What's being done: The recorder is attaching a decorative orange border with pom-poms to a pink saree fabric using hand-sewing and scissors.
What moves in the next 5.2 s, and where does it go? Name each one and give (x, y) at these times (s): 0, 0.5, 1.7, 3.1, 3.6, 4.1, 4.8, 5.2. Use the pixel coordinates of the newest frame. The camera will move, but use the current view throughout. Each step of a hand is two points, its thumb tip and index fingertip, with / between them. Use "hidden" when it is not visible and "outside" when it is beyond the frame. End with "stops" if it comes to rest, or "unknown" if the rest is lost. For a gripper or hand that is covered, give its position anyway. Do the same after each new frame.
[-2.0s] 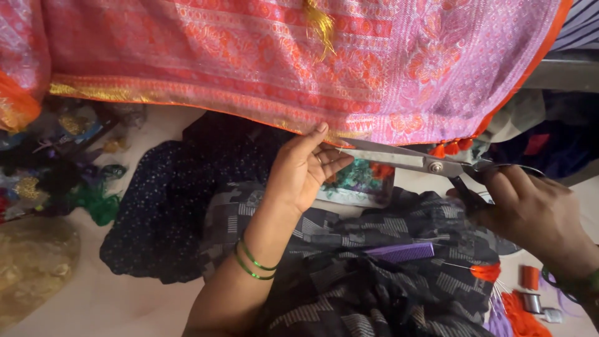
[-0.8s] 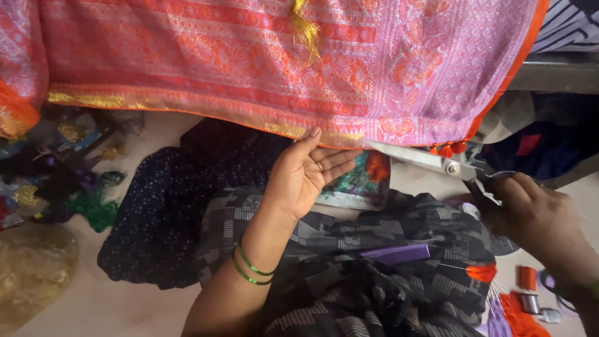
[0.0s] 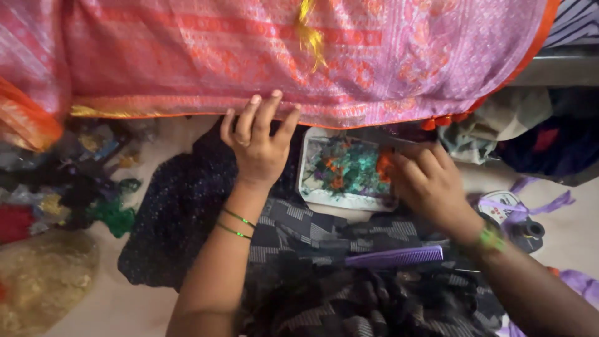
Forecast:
pink saree with orange border: (295, 56) (308, 44) (319, 41) (297, 63) (297, 63) (339, 69) (363, 95) (363, 95)
orange thread bunch on a needle: (498, 279) (498, 279) (498, 279) (498, 279) (498, 279) (539, 275) (512, 281) (359, 212)
left hand: (282, 117)/(292, 106) (310, 103)/(309, 95) (192, 68)/(183, 73) unknown
right hand: (391, 170)/(393, 156) (398, 108)/(388, 106) (439, 115)/(447, 112) (448, 193)/(447, 188) (516, 266)/(516, 260) (518, 292)/(516, 279) (501, 279)/(493, 263) (416, 213)/(421, 211)

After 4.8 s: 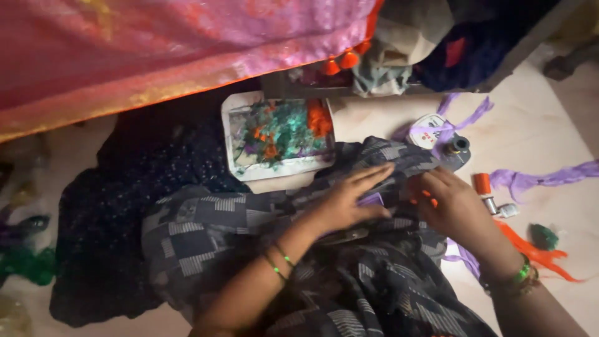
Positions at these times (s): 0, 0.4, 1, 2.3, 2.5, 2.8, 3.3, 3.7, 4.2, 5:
orange thread bunch on a needle: (430, 198) (282, 180) (210, 257) stops
lavender thread bunch on a needle: hidden hidden hidden (490, 222) (484, 217) (440, 170) (402, 167) (395, 146) (426, 123) (393, 163)
left hand: (385, 206)/(389, 178) (261, 196)/(260, 196) (188, 229)/(183, 229) (348, 174)/(343, 175) (435, 218)/(444, 187) (374, 206)/(368, 203) (379, 165)/(381, 148) (394, 162)/(399, 154) (354, 181)/(352, 189) (413, 125)/(417, 110)
right hand: (420, 199)/(409, 187) (331, 163)/(334, 160) (323, 191)/(321, 176) (496, 221)/(496, 217) (467, 211)/(467, 202) (576, 117)/(563, 125) (396, 154)/(402, 144) (419, 128)/(424, 121) outside/(551, 61) (438, 100)/(450, 94)

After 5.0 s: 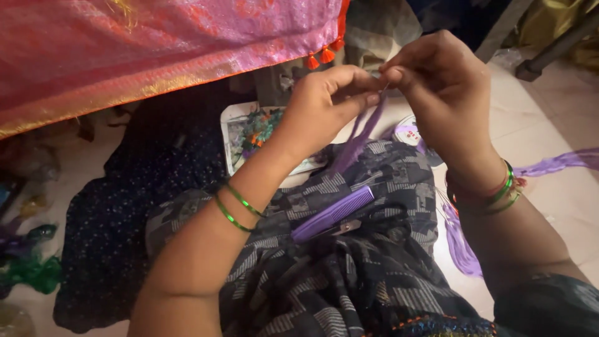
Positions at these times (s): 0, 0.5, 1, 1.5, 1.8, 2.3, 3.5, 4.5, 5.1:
purple plastic comb: (333, 213) (333, 213) (334, 215) (354, 204) (385, 218) (417, 177) (438, 158) (442, 157) (425, 171)
lavender thread bunch on a needle: (361, 137) (375, 129) (303, 130) (325, 119) (479, 122) (411, 183) (403, 185) (387, 187) (380, 185)
left hand: (377, 99)/(380, 85) (373, 114)/(372, 97) (291, 94)/(296, 89) (332, 102)/(332, 102) (480, 104)/(486, 99) (370, 181)/(370, 185) (362, 202)/(360, 206) (335, 198)/(335, 202) (328, 192)/(329, 196)
right hand: (394, 70)/(405, 63) (379, 92)/(385, 83) (354, 212)/(345, 203) (353, 222)/(347, 215) (419, 229)/(413, 212) (439, 197)/(444, 190) (438, 197)/(444, 192) (448, 190)/(449, 181) (440, 199)/(440, 190)

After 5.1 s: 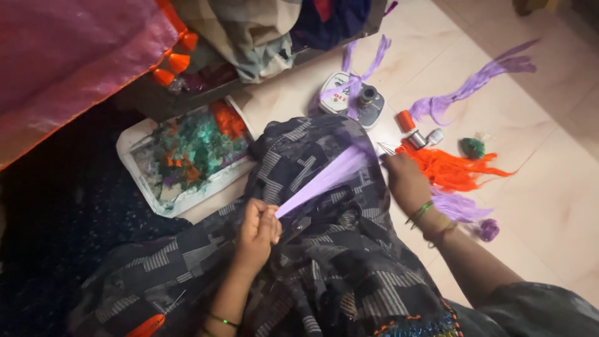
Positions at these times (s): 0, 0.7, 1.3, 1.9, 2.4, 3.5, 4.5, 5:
pink saree with orange border: (67, 56) (67, 56) (67, 56) outside outside outside outside outside
purple plastic comb: (365, 145) (259, 246) stops
lavender thread bunch on a needle: (322, 182) (248, 202) (271, 113) (209, 159) (214, 175) (154, 191) (191, 180) (256, 147)
left hand: (271, 209)/(274, 212) (243, 198)/(229, 179) (202, 170)/(189, 152) (153, 143)/(162, 140) (185, 165)/(169, 145) (173, 156)/(183, 149) (172, 140)/(193, 126) (161, 137)/(178, 123)
right hand: (387, 171)/(384, 161) (248, 195)/(235, 185) (310, 35)/(298, 38) (215, 140)/(206, 138) (230, 145)/(222, 147) (159, 161)/(152, 151) (188, 82)/(199, 81) unknown

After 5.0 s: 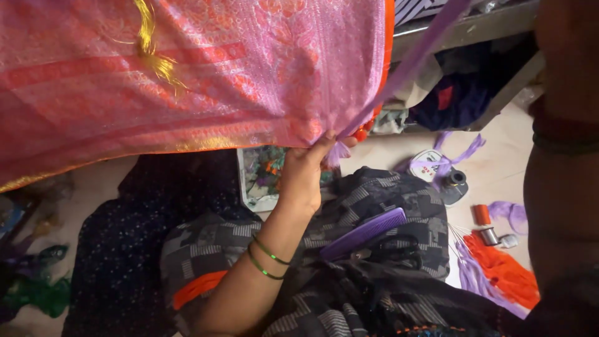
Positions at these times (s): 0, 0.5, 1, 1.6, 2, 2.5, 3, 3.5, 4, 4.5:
pink saree with orange border: (197, 77) (212, 75) (194, 76) (201, 94) (231, 113) (214, 86) (207, 77) (205, 81) (207, 75) (201, 77)
purple plastic comb: (363, 234) (363, 234) (363, 234) (363, 234) (359, 231) (387, 137) (393, 163) (392, 150) (393, 155) (345, 248)
lavender thread bunch on a needle: (392, 163) (439, 159) (341, 169) (345, 173) (335, 159) (332, 172) (339, 161) (338, 169) (339, 169) (335, 165)
left hand: (332, 132)/(339, 127) (340, 146)/(340, 137) (335, 150)/(342, 156) (337, 143)/(335, 132) (343, 135)/(342, 126) (336, 136)/(342, 143) (340, 138)/(343, 144) (338, 139)/(344, 147) (339, 138)/(345, 146) (336, 158)/(344, 161)

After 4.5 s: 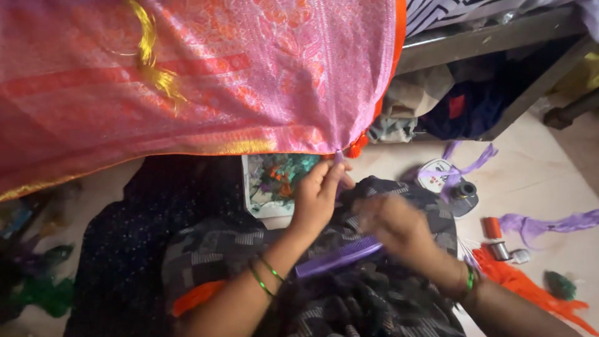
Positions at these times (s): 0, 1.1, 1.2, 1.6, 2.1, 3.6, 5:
pink saree with orange border: (206, 80) (205, 83) (204, 82) (196, 77) (184, 90) (214, 79) (206, 79)
lavender thread bunch on a needle: (339, 173) (341, 185) (343, 191) (357, 171) hidden (354, 170) (331, 186)
left hand: (340, 167)/(348, 170) (341, 160)/(338, 155) (348, 157)/(351, 159) (354, 150)/(359, 151) (348, 147)/(348, 136) (344, 148)/(351, 151) (340, 154)/(346, 158)
right hand: (367, 222)/(361, 207) (349, 157)/(342, 150) (354, 163)/(345, 159) (384, 143)/(391, 135) (172, 62)/(173, 46) (384, 168)/(381, 161) (362, 130)/(352, 126)

